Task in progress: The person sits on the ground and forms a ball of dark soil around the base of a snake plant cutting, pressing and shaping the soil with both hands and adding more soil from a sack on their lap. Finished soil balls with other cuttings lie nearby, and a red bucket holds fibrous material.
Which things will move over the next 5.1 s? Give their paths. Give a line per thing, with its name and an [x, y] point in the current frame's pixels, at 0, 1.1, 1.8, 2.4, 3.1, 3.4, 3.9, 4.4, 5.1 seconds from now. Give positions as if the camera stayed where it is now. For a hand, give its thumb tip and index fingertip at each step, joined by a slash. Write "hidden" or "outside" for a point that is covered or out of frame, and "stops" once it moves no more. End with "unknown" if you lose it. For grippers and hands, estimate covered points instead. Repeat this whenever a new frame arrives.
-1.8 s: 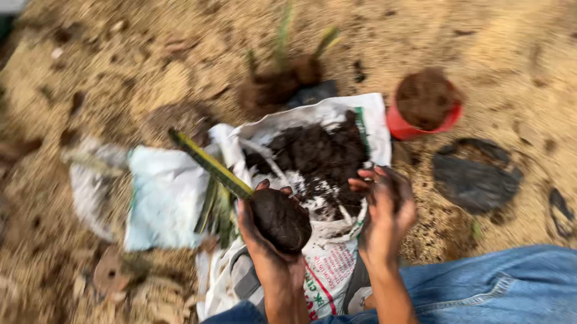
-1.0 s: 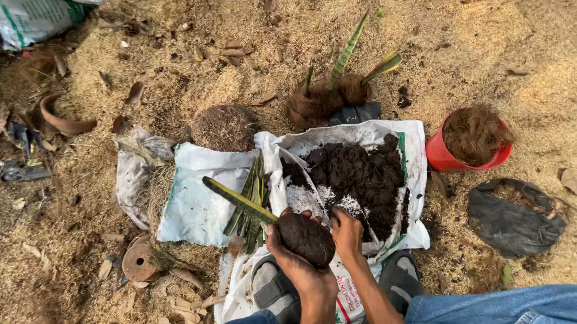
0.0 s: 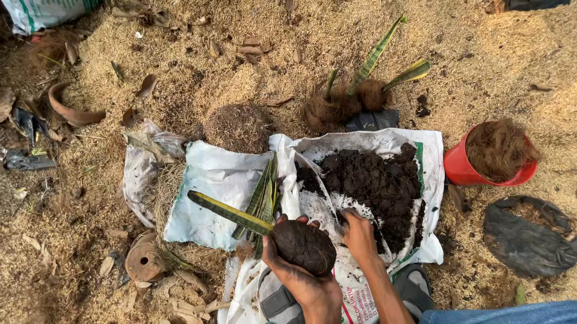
dark soil ball with snake plant cutting: [303, 246] [312, 242] [327, 234] [333, 230] [344, 233] [351, 246] [363, 245] [357, 230] [380, 244]
left hand: [263, 242]/[282, 219] [276, 235]/[291, 215] [297, 220]/[314, 207] [303, 211]/[323, 202] [302, 225]/[330, 200] [319, 221]/[341, 208] [343, 221]/[354, 214] [322, 213]/[343, 202] [358, 215]/[369, 213]
right hand: [348, 227]/[343, 210] [347, 236]/[338, 218] [383, 203]/[372, 213] [377, 201]/[368, 220] [381, 205]/[369, 205] [408, 204]/[391, 215] [410, 204]/[397, 213] [403, 210]/[398, 197] [431, 232]/[434, 216]

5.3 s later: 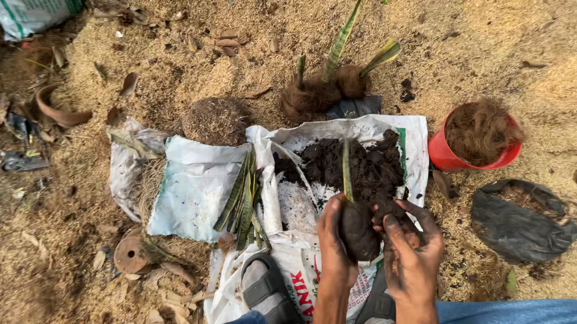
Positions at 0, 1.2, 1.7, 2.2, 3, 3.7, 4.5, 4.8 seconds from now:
dark soil ball with snake plant cutting: [358, 229] [372, 241] [420, 257] [405, 251] [348, 229] [407, 247] [429, 269] [358, 239]
left hand: [340, 204]/[351, 199] [375, 228]/[369, 207] [423, 245]/[417, 224] [401, 232]/[403, 217] [364, 238]/[353, 201] [396, 229]/[397, 217] [402, 235]/[425, 235] [366, 229]/[355, 215]
right hand: [388, 222]/[399, 204] [393, 250]/[397, 248] [443, 271]/[451, 252] [422, 260]/[430, 238] [359, 245]/[369, 191] [407, 266]/[441, 229] [445, 291]/[477, 241] [359, 267]/[395, 204]

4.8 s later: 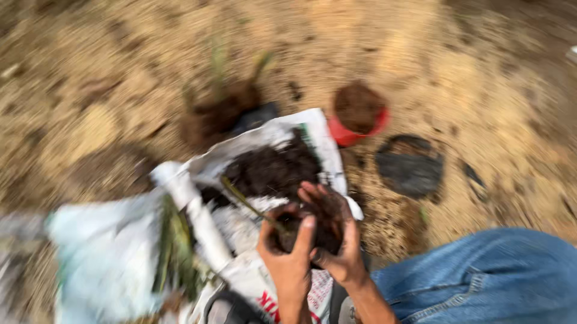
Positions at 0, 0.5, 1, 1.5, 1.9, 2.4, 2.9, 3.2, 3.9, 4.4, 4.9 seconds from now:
dark soil ball with snake plant cutting: [302, 231] [270, 242] [273, 235] [271, 246] [282, 238] [281, 242] [282, 242] [280, 241] [288, 239] [288, 242] [305, 248]
left hand: [306, 219]/[292, 211] [253, 235]/[268, 216] [265, 226]/[261, 210] [278, 233]/[264, 221] [283, 225]/[272, 209] [262, 227]/[266, 223] [276, 226]/[266, 213] [240, 234]/[262, 216] [272, 228]/[275, 206] [255, 233]/[275, 200] [272, 259]/[291, 231]
right hand: [311, 254]/[320, 186] [270, 248]/[266, 194] [272, 251]/[267, 198] [290, 255]/[265, 202] [290, 230]/[283, 198] [286, 237]/[275, 201] [304, 222]/[282, 191] [300, 217]/[286, 189] [292, 232]/[288, 195] [300, 224]/[286, 198] [309, 216]/[287, 213]

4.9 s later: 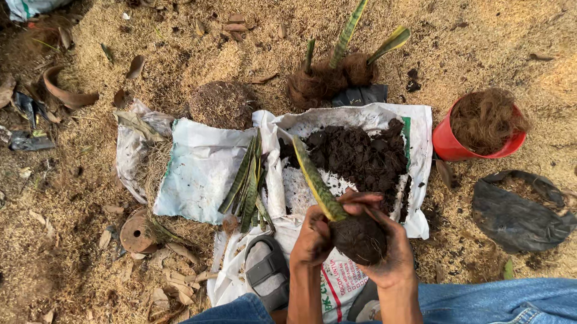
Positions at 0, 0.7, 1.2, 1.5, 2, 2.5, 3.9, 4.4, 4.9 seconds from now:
dark soil ball with snake plant cutting: [358, 237] [353, 223] [350, 229] [350, 228] [350, 223] [357, 216] [324, 211] [285, 201] [303, 207]
left hand: [325, 230]/[352, 215] [328, 198]/[341, 202] [339, 212]/[349, 207] [345, 207]/[355, 203] [348, 201]/[359, 187] [321, 186]/[360, 185] [307, 188]/[312, 185] [251, 199]/[275, 183] [270, 195]/[290, 181]
right hand: [374, 210]/[354, 198] [366, 206]/[366, 176] [371, 205]/[357, 189] [378, 215]/[375, 186] [406, 207]/[378, 193] [399, 198]/[373, 188] [344, 209]/[342, 173] [355, 191]/[358, 184] [353, 205]/[368, 180]

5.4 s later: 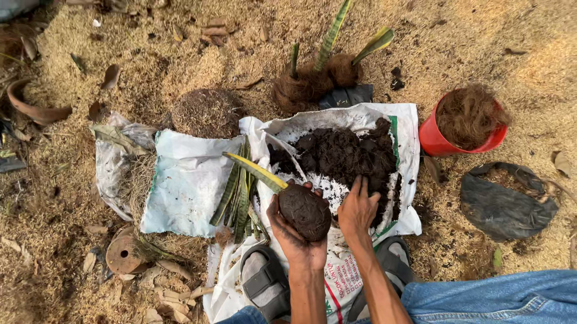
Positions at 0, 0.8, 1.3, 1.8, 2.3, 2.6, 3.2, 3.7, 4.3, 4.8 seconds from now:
right hand: [346, 202]/[361, 177] [353, 197]/[366, 179] [352, 192]/[367, 179] [329, 194]/[336, 185] [324, 197]/[331, 190] [328, 202]/[331, 194] [347, 187]/[350, 172] [337, 186]/[338, 172] [334, 191]/[332, 181] [341, 194]/[341, 178]

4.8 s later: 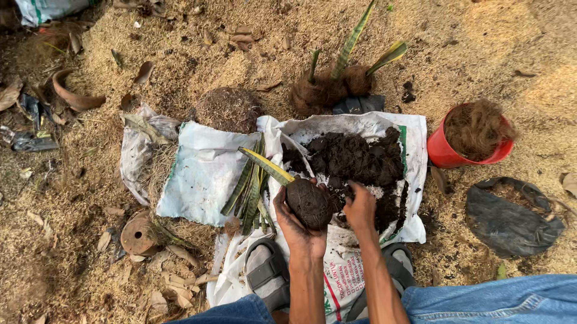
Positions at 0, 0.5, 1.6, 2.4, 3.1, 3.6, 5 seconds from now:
dark soil ball with snake plant cutting: [309, 203] [312, 203] [317, 204] [333, 197] [332, 193] [329, 199] [338, 201]
left hand: [279, 190]/[297, 181] [283, 190]/[300, 180] [287, 189]/[303, 181] [303, 187]/[318, 168] [345, 198]/[321, 167] [333, 200]/[313, 171] [330, 201]/[316, 173]
right hand: [348, 199]/[349, 184] [352, 193]/[356, 182] [364, 182]/[357, 204] [370, 208]/[372, 189] [354, 208]/[362, 196] [391, 212]/[402, 200] [361, 215]/[364, 186]

